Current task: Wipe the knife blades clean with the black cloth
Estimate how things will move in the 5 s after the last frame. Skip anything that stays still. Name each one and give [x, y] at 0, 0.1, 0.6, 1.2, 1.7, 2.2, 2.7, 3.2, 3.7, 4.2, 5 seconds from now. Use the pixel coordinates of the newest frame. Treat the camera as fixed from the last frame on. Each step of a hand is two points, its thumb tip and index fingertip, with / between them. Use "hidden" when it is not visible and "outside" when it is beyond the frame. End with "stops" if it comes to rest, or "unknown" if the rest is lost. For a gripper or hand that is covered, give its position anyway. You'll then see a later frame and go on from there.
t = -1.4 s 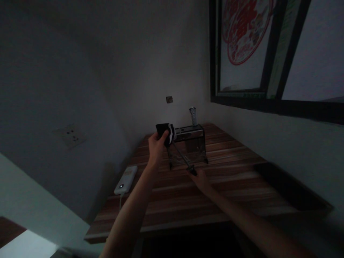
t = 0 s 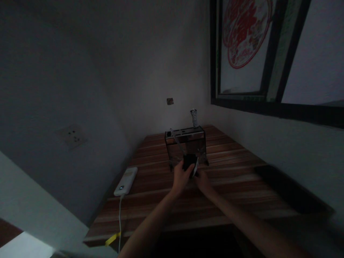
black cloth with white trim: [190, 163] [190, 162] [183, 156] [166, 135] [175, 143] [192, 164] [190, 164] [186, 161] [170, 141] [165, 133] [190, 163]
long thin black-handled knife: [181, 149] [181, 150] [175, 145] [182, 158] [184, 158] [183, 149] [181, 151] [179, 151] [182, 158] [182, 157] [181, 150]
left hand: [193, 165]/[191, 161] [193, 164]/[190, 161] [185, 157]/[184, 155] [169, 134]/[168, 134] [177, 142]/[177, 143] [195, 166]/[193, 162] [193, 166]/[191, 162] [189, 161]/[187, 159] [173, 141]/[172, 140] [168, 133]/[168, 133] [193, 165]/[191, 161]

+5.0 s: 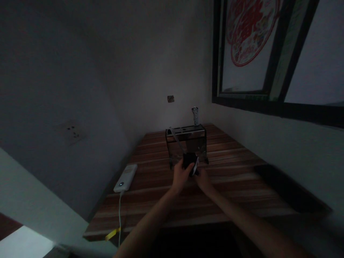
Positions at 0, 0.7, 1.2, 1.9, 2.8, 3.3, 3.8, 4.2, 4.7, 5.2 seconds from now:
black cloth with white trim: [190, 161] [190, 161] [183, 150] [173, 131] [192, 162] [190, 162] [186, 159] [175, 148] [162, 136] [178, 152]
long thin black-handled knife: [181, 148] [181, 149] [177, 140] [185, 153] [183, 147] [182, 149] [177, 149] [182, 159] [178, 157] [186, 162]
left hand: [193, 164]/[191, 159] [193, 163]/[191, 159] [186, 150]/[185, 149] [175, 128]/[175, 131] [194, 163]/[193, 161] [193, 163]/[191, 160] [188, 160]/[187, 158] [177, 148]/[177, 148] [162, 135]/[163, 135] [181, 152]/[181, 150]

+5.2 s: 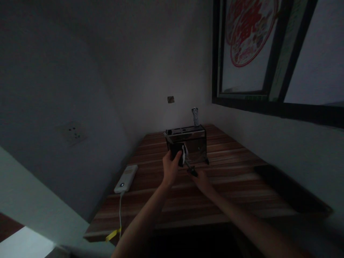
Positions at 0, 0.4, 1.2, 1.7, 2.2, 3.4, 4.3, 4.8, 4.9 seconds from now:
black cloth with white trim: [178, 153] [188, 163] [177, 155] [154, 134] [161, 145] [188, 165] [187, 166] [172, 150] [167, 146]
long thin black-handled knife: [186, 162] [179, 151] [168, 145] [177, 158] [185, 151] [178, 153] [177, 153] [182, 160] [180, 158]
left hand: [181, 152]/[180, 151] [191, 165]/[188, 159] [180, 155]/[179, 154] [155, 133]/[155, 132] [159, 144]/[160, 142] [190, 167]/[188, 165] [191, 167]/[188, 166] [175, 150]/[174, 149] [171, 145]/[169, 144]

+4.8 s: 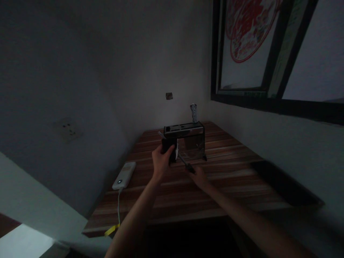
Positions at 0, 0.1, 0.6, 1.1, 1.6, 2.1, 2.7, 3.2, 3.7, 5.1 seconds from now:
black cloth with white trim: [170, 147] [166, 143] [162, 135] [185, 159] [186, 162] [183, 160] [165, 143] [158, 135] [181, 155] [177, 155]
long thin black-handled knife: [180, 157] [178, 155] [178, 154] [176, 146] [176, 149] [173, 149] [177, 155] [176, 154] [170, 143] [167, 144]
left hand: [174, 146]/[172, 145] [169, 141]/[168, 140] [165, 135]/[165, 135] [188, 159]/[185, 156] [189, 163]/[186, 160] [186, 161]/[183, 157] [168, 142]/[166, 141] [161, 135]/[160, 134] [184, 155]/[181, 154] [180, 155]/[179, 153]

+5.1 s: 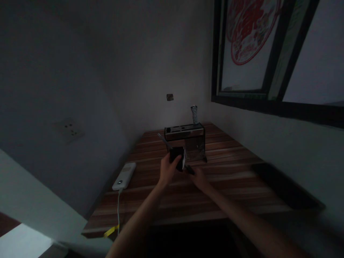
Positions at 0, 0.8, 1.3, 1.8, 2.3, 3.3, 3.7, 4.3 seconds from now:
black cloth with white trim: [177, 156] [158, 137] [184, 163] [185, 163] [182, 162] [157, 137] [175, 150] [186, 163]
long thin black-handled knife: [168, 145] [177, 156] [174, 152] [174, 153] [172, 152] [177, 157] [185, 162] [176, 151]
left hand: [180, 156]/[179, 155] [160, 137]/[160, 136] [186, 162]/[184, 160] [188, 165]/[186, 163] [186, 162]/[183, 159] [159, 135]/[159, 136] [178, 150]/[177, 150] [189, 165]/[187, 161]

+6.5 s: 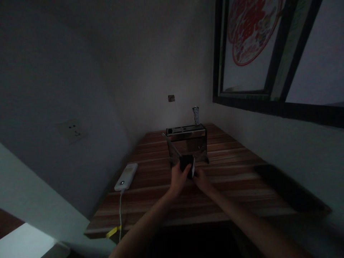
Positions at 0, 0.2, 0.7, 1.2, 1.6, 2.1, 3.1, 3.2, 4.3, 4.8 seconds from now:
black cloth with white trim: [187, 164] [188, 164] [187, 164] [184, 162] [168, 147] [157, 137] [185, 165] [185, 165] [157, 136] [168, 147]
long thin black-handled knife: [177, 152] [178, 152] [176, 153] [174, 149] [179, 158] [177, 157] [174, 153] [174, 153] [177, 156] [180, 159]
left hand: [189, 163]/[187, 161] [190, 166]/[189, 163] [190, 167]/[188, 162] [186, 162]/[185, 162] [170, 146]/[170, 146] [160, 137]/[160, 136] [189, 167]/[186, 163] [189, 167]/[186, 163] [160, 136]/[159, 135] [171, 147]/[170, 146]

